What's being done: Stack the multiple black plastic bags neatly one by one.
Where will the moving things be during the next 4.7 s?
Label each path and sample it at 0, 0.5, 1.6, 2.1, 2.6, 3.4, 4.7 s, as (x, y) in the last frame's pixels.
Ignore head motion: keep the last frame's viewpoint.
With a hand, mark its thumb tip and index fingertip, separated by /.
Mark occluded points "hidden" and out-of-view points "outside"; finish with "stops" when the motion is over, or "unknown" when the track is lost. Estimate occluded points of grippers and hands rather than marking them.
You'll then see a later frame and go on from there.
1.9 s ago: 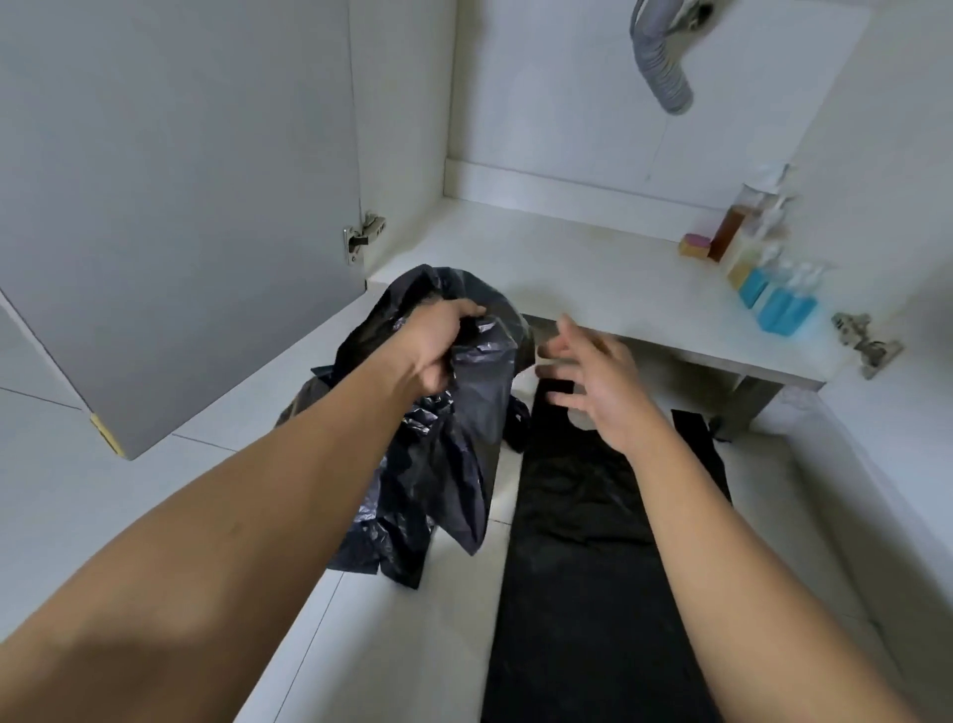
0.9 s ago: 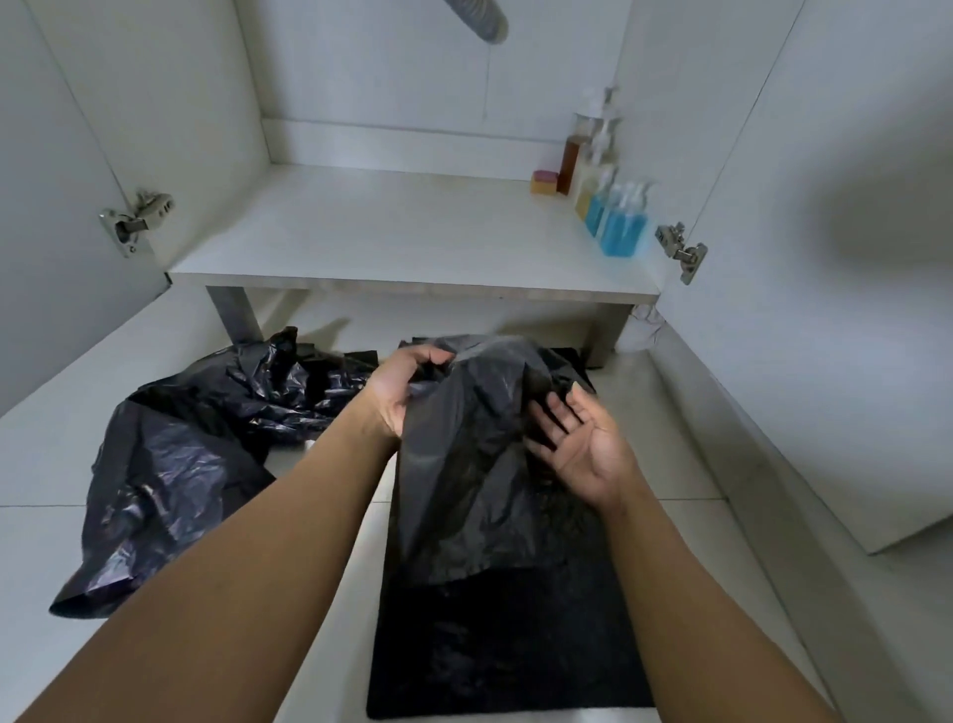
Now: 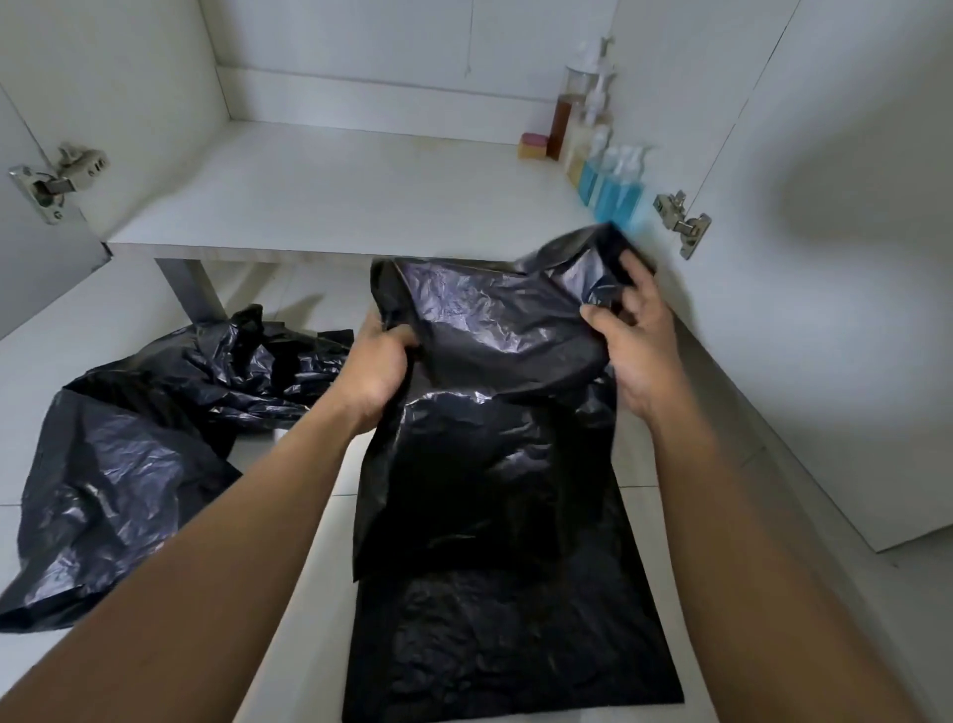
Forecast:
black plastic bag: (488, 410) (490, 483) (498, 520) (502, 532) (505, 534) (508, 512) (502, 524)
left hand: (414, 345)/(429, 319) (429, 434)/(416, 438) (463, 609)/(435, 521) (471, 632)/(443, 516) (530, 471)/(497, 417) (534, 448)/(515, 402) (509, 431)/(496, 403)
right hand: (581, 309)/(613, 262) (551, 392)/(598, 381) (614, 546)/(634, 556) (617, 571)/(637, 559) (596, 463)/(607, 456) (553, 339)/(546, 326) (533, 439)/(542, 420)

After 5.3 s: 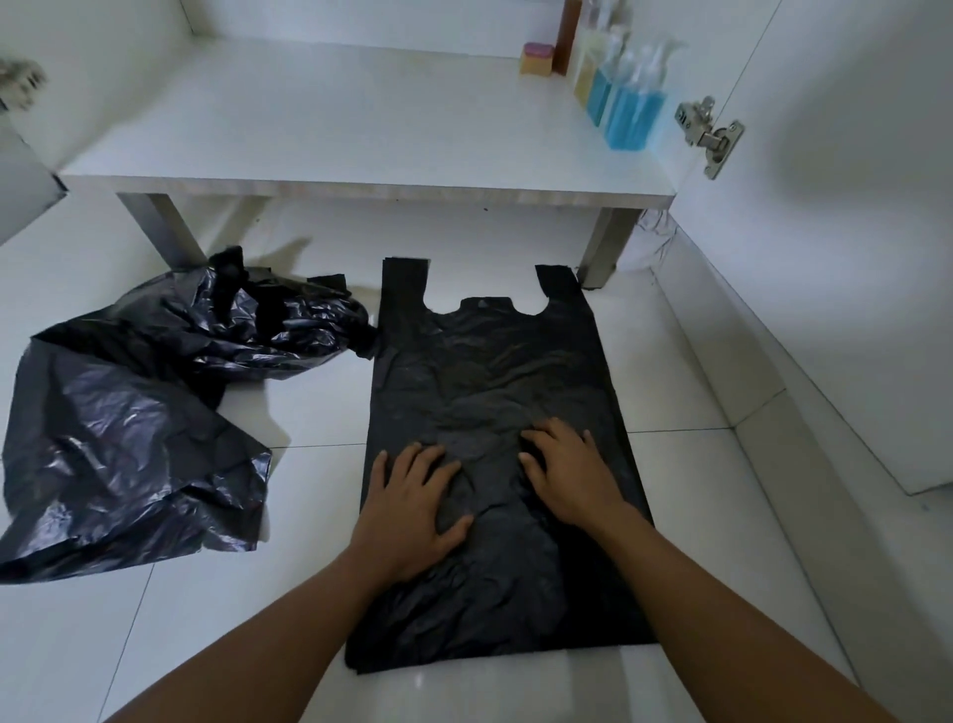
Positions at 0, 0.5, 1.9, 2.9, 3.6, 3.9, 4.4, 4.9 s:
black plastic bag: (491, 462) (500, 464) (493, 473) (436, 483) (436, 483) (436, 483) (436, 483) hidden
black plastic bag: (127, 455) (127, 455) (127, 455) (112, 443) (205, 393) (252, 367) (343, 317) (499, 461)
left hand: (470, 517)/(455, 468) (476, 525)/(455, 458) (484, 597)/(446, 513) (168, 493)/(114, 408) unknown
right hand: (523, 452)/(524, 432) (506, 486)/(506, 453) (645, 526)/(652, 506) (190, 464)/(207, 402) (129, 227)/(183, 301) unknown

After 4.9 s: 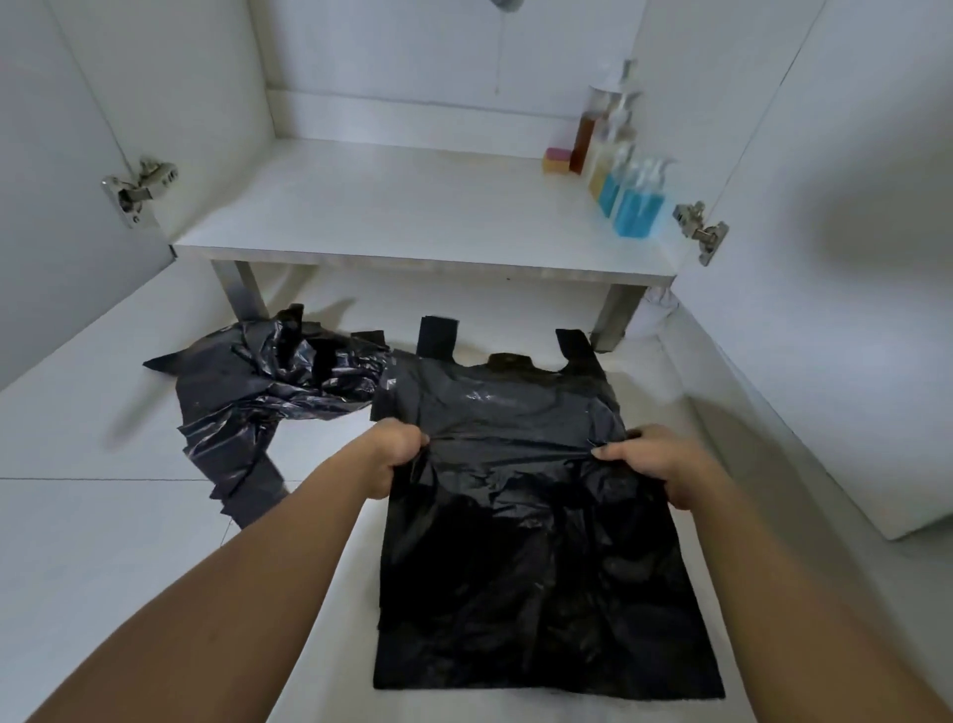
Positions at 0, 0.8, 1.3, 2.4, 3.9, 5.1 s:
black plastic bag: (521, 499) (522, 492) (508, 493) (509, 476) (520, 506) (521, 487)
left hand: (425, 445)/(431, 450) (458, 434)/(449, 434) (456, 442)/(435, 430) (438, 336)/(433, 316) (500, 574)/(472, 503) (511, 468)/(473, 415)
right hand: (591, 454)/(601, 455) (591, 448)/(598, 425) (551, 492)/(562, 480) (518, 494)/(533, 468) (597, 538)/(612, 515) (573, 372)/(588, 355)

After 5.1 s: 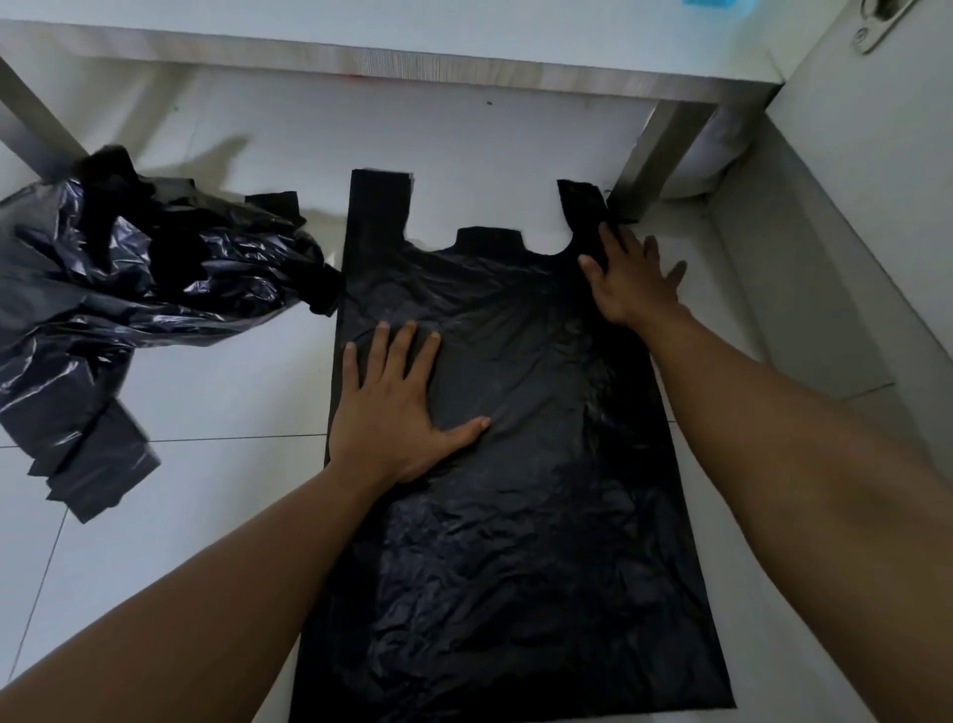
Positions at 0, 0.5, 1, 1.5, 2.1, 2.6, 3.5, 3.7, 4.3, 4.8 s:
black plastic bag: (499, 462) (479, 486) (409, 543) (409, 543) (409, 543) (409, 543) (409, 543) (409, 543) (409, 543) hidden
black plastic bag: (171, 261) (171, 261) (171, 261) (84, 275) outside outside outside (72, 300) (474, 308) (488, 434)
left hand: (486, 414)/(431, 329) (482, 403)/(434, 329) (168, 345)/(108, 292) (3, 318)/(3, 285) outside outside outside unknown
right hand: (582, 258)/(604, 229) (501, 376)/(509, 345) (281, 334)/(270, 320) (126, 311)/(120, 261) (19, 232)/(51, 244) outside outside outside (626, 221)/(606, 232) (636, 338)/(625, 333)

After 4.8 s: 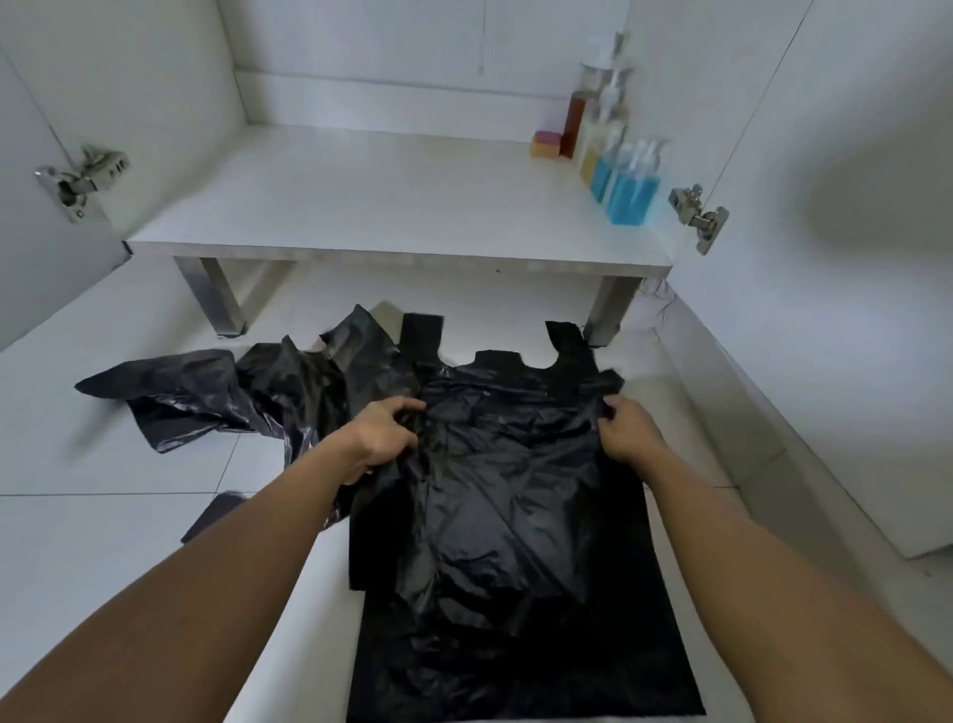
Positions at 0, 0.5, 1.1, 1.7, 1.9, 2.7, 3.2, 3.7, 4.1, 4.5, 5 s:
black plastic bag: (499, 492) (495, 499) (493, 505) (495, 524) (496, 520) (511, 522) (508, 520) (497, 518) (493, 520) (498, 523) (491, 514)
left hand: (414, 440)/(426, 404) (439, 467)/(410, 428) (466, 504)/(440, 454) (471, 610)/(459, 497) (478, 597)/(453, 519) (481, 582)/(462, 511) (486, 579)/(466, 509) (440, 417)/(409, 374) (459, 431)/(428, 393) (455, 436)/(425, 409) (459, 436)/(423, 401)
right hand: (599, 419)/(593, 417) (558, 417)/(579, 394) (509, 501)/(541, 461) (508, 550)/(541, 487) (520, 540)/(550, 493) (504, 564)/(509, 528) (601, 528)/(620, 506) (504, 462)/(515, 464) (498, 431)/(513, 440) (429, 370)/(409, 358) (493, 400)/(506, 396)

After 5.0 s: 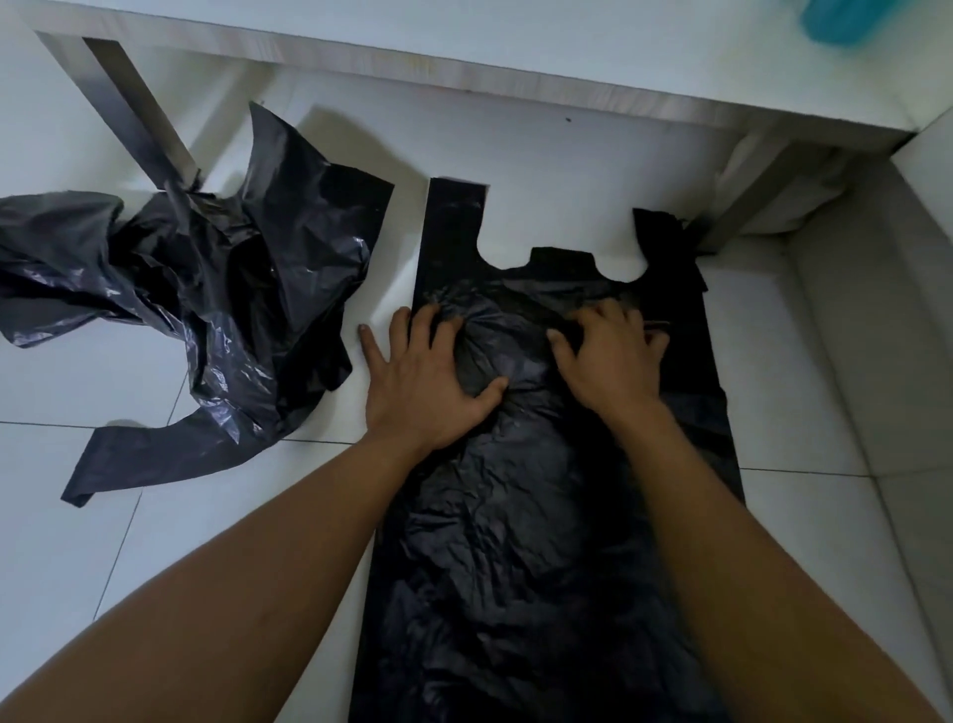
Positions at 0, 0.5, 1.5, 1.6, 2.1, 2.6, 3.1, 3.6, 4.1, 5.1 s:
black plastic bag: (543, 492) (558, 493) (567, 473) (569, 472) (571, 470) (563, 490) (564, 497) (559, 508) stops
black plastic bag: (246, 298) (246, 298) (246, 298) (246, 298) (246, 298) (246, 298) (246, 298) (243, 270) (233, 359) (251, 302)
left hand: (507, 378)/(456, 319) (573, 443)/(527, 337) (599, 425)/(537, 333) (599, 425)/(537, 333) (598, 424)/(537, 332) (599, 427)/(538, 332) (566, 368)/(541, 334) (306, 375)/(261, 277) (103, 457)/(128, 453) outside/(226, 248)
right hand: (557, 328)/(573, 320) (568, 329)/(569, 313) (679, 272)/(658, 244) (686, 264)/(668, 247) (645, 263)/(642, 256) (622, 384)/(615, 361) (638, 432)/(614, 407) (447, 384)/(425, 374) (309, 363)/(350, 335) (380, 282)/(392, 240)

